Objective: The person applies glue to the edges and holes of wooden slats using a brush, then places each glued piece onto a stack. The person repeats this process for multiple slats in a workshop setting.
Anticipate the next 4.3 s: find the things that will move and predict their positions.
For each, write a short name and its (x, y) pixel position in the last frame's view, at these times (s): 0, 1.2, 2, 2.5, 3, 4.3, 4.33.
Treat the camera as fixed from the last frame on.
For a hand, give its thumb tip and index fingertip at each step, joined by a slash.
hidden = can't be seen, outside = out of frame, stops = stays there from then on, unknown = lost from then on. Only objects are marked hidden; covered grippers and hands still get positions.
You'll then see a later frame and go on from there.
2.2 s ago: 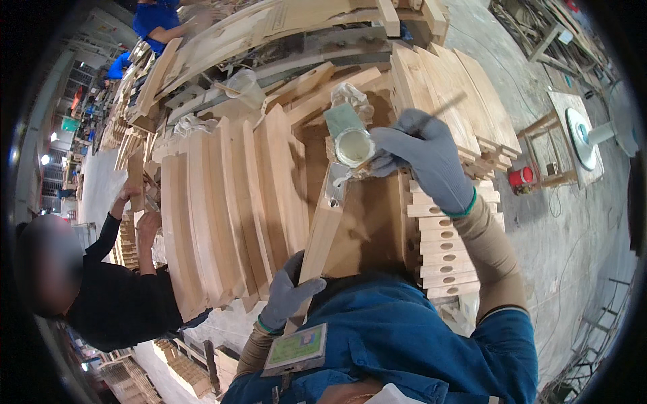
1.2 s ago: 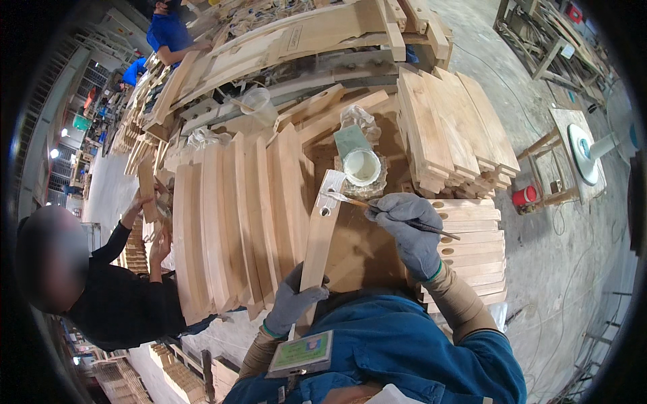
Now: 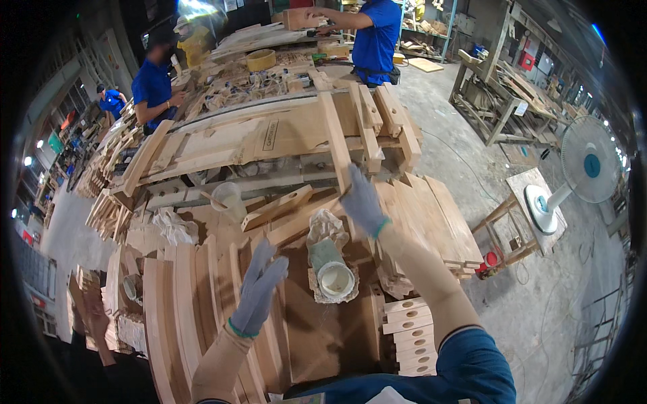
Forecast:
thin glue brush: hidden (492, 349) (440, 326) (381, 295) (361, 270) (366, 290) (366, 289)
wooden slat with drilled holes: (336, 141) (344, 169) stops
wooden slat with drilled holes: hidden (445, 376) (458, 369) (287, 338) (284, 351) stops
left hand: (277, 264)/(265, 243) (399, 370)/(389, 353) (431, 396)/(439, 361) (298, 365)/(293, 340) (285, 370)/(286, 347) (291, 363)/(289, 343) (291, 363)/(290, 343)
right hand: (346, 193)/(351, 165) (485, 343)/(498, 336) (468, 366)/(502, 334) (376, 292)/(375, 288) (354, 269)/(359, 271) (375, 291)/(373, 288) (376, 290)/(372, 288)

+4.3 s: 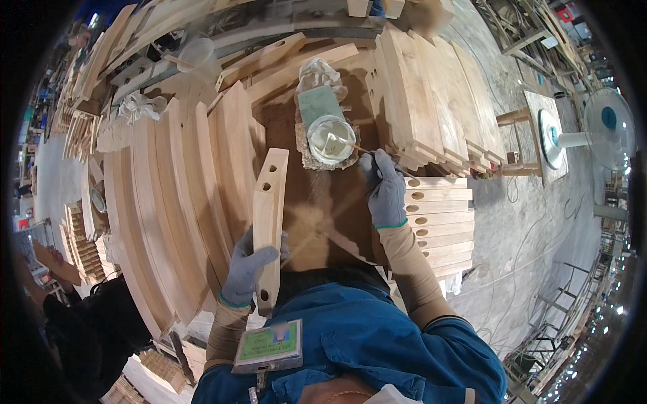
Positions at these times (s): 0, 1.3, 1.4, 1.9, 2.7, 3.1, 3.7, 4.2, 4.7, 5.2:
thin glue brush: (372, 154) (380, 181) (379, 185) (371, 197) (384, 181) (430, 145) (388, 126) (372, 159) (364, 181) (390, 145)
wooden slat with drilled holes: (268, 227) (297, 226) (297, 228) (297, 225) (292, 229) (291, 228) (285, 227) (274, 218) (274, 215) (288, 221)
left hand: (275, 251)/(274, 221) (304, 253)/(293, 207) (304, 253)/(293, 206) (304, 250)/(291, 205) (300, 259)/(286, 212) (301, 266)/(284, 214) (297, 261)/(281, 214) (287, 237)/(272, 204) (287, 236)/(272, 202) (299, 249)/(280, 208)
right hand: (384, 156)/(379, 153) (372, 186)/(390, 187) (371, 190)/(383, 189) (374, 204)/(384, 205) (380, 182)/(387, 178) (402, 152)/(405, 149) (367, 136)/(376, 132) (351, 158)/(356, 152) (352, 180)/(355, 172) (389, 138)/(389, 137)

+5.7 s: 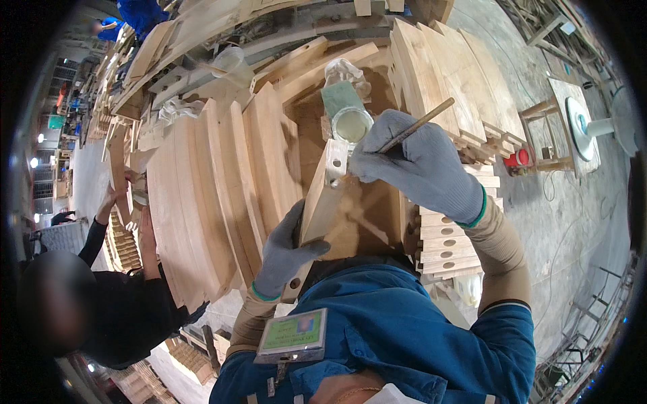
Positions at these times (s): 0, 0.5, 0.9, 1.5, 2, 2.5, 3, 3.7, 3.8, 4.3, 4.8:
thin glue brush: (394, 141) (413, 171) (407, 209) (382, 118) outside outside outside (384, 66) (379, 68) (329, 45) (336, 24)
wooden slat with drilled holes: (317, 217) (308, 232) (307, 230) (296, 165) (318, 12) outside outside stops
flat wooden stirring stick: (212, 67) (212, 67) (212, 67) (212, 67) (212, 67) (212, 67) (212, 67) (212, 67) (222, 59) (202, 45) (307, 25)
left hand: (328, 246)/(309, 203) (315, 264)/(302, 213) (313, 268)/(299, 213) (302, 169)/(301, 146) (268, 114)/(271, 99) (288, 168)/(287, 154) (246, 94)/(242, 84) (213, 62)/(206, 57) (219, 52)/(213, 47) (205, 50)/(204, 42) (316, 56)/(320, 46)
right hand: (368, 161)/(376, 152) (423, 166)/(434, 174) (383, 207)/(399, 209) (380, 145)/(374, 115) (323, 26)/outside outside (385, 73)/(365, 49) (373, 87)/(357, 66) (364, 77)/(348, 59) (308, 44)/(302, 47) (316, 44)/(313, 46)

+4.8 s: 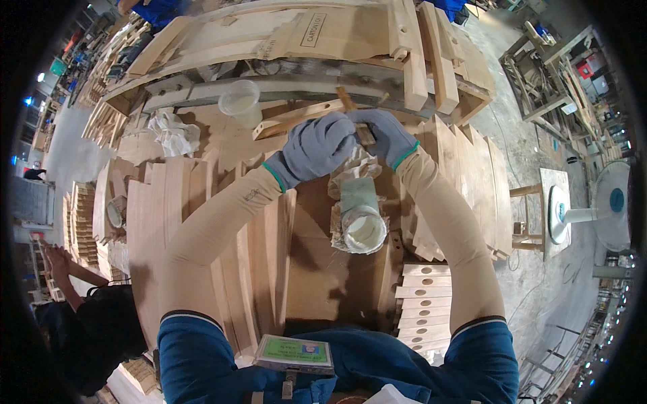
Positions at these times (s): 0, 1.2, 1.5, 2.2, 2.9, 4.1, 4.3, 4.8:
thin glue brush: (376, 109) hidden hidden hidden hidden hidden (413, 175) (437, 214)
flat wooden stirring stick: (354, 113) (311, 125) (300, 129) (322, 121) (354, 115) (369, 131) (372, 146) (384, 201)
crumpled white rag: (356, 169) (343, 97) (268, 77) (298, 74) (317, 77) (297, 108) (347, 152) (347, 152)
left hand: (345, 143)/(353, 134) (346, 100)/(343, 93) (284, 75)/(278, 66) (297, 72)/(295, 69) (328, 90)/(325, 71) (311, 106)/(318, 97) (335, 136)/(341, 122) (363, 184)/(374, 187)
right hand: (349, 127)/(343, 126) (342, 124)/(335, 128) (332, 144)/(333, 159) (338, 141)/(338, 156) (343, 120)/(341, 133) (391, 158)/(386, 174) (394, 163)/(390, 174) (428, 217)/(421, 195)

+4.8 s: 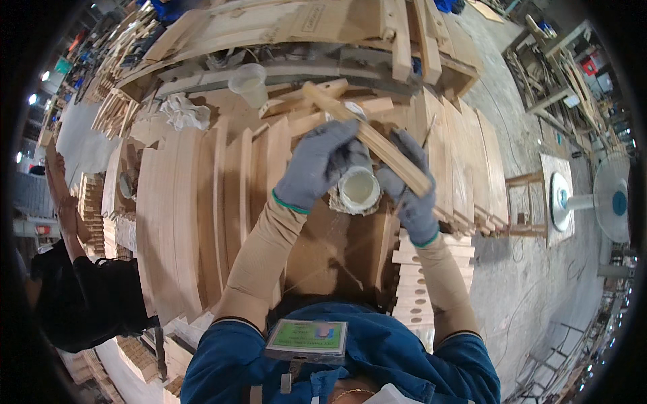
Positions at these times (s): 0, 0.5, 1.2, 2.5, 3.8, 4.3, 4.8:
thin glue brush: (420, 157) (475, 232) (386, 256) hidden (491, 341) (409, 385) hidden
flat wooden stirring stick: (369, 139) (447, 231) (388, 290) (360, 362) (434, 363) (362, 397) outside
white glue cup with green plate: (358, 187) (366, 193) (325, 225) (312, 264) (318, 254) (252, 288) (236, 302)
left hand: (352, 129)/(362, 134) (355, 168)/(348, 170) (301, 200)/(312, 188) (287, 240)/(297, 231) (224, 247)/(231, 193) (159, 279)/(150, 238) (140, 290)/(122, 259)
right hand: (410, 157)/(405, 141) (440, 229)/(447, 224) (394, 290)/(379, 289) (364, 356)/(357, 348) (408, 361)/(383, 378) (349, 391)/(337, 401) outside

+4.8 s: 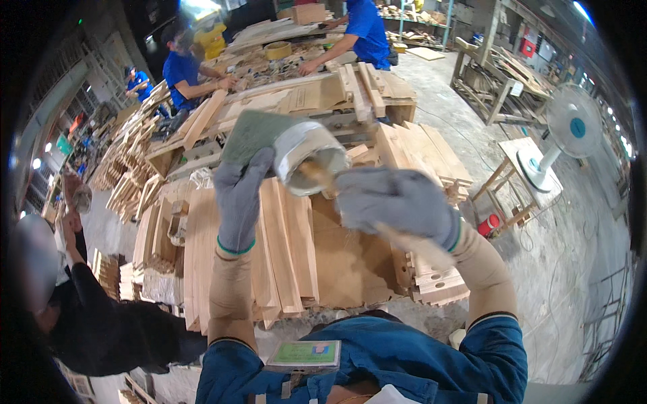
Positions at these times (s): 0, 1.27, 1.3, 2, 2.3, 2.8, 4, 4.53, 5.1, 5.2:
thin glue brush: hidden (469, 195) (465, 192) (431, 218) (444, 223) (420, 230) (428, 247) (368, 266) hidden hidden
flat wooden stirring stick: (374, 217) (438, 207) (429, 207) (419, 244) (432, 235) (401, 244) (409, 225) (415, 232) stops
white glue cup with green plate: (308, 158) (394, 172) (392, 174) (346, 181) (326, 198) (354, 200) (356, 192) stops
curved wooden slat: (301, 242) (301, 242) (301, 242) (301, 242) (301, 242) (301, 242) (301, 242) (301, 242) (335, 239) (333, 244)
left hand: (262, 156)/(262, 138) (356, 173)/(352, 154) (355, 174)/(351, 157) (315, 190)/(313, 180) (299, 205)/(298, 196) (331, 199)/(331, 192) (319, 279)/(297, 276) (307, 301)/(283, 300) (309, 243)/(310, 241) (304, 213)/(316, 216)
right hand: (359, 226)/(340, 210) (437, 223)/(438, 212) (431, 229)/(431, 220) (430, 248)/(419, 242) (431, 236)/(428, 229) (416, 244)/(411, 233) (416, 245)/(408, 238) (362, 277)/(353, 269) (357, 256)/(343, 250) (357, 261)/(346, 249)

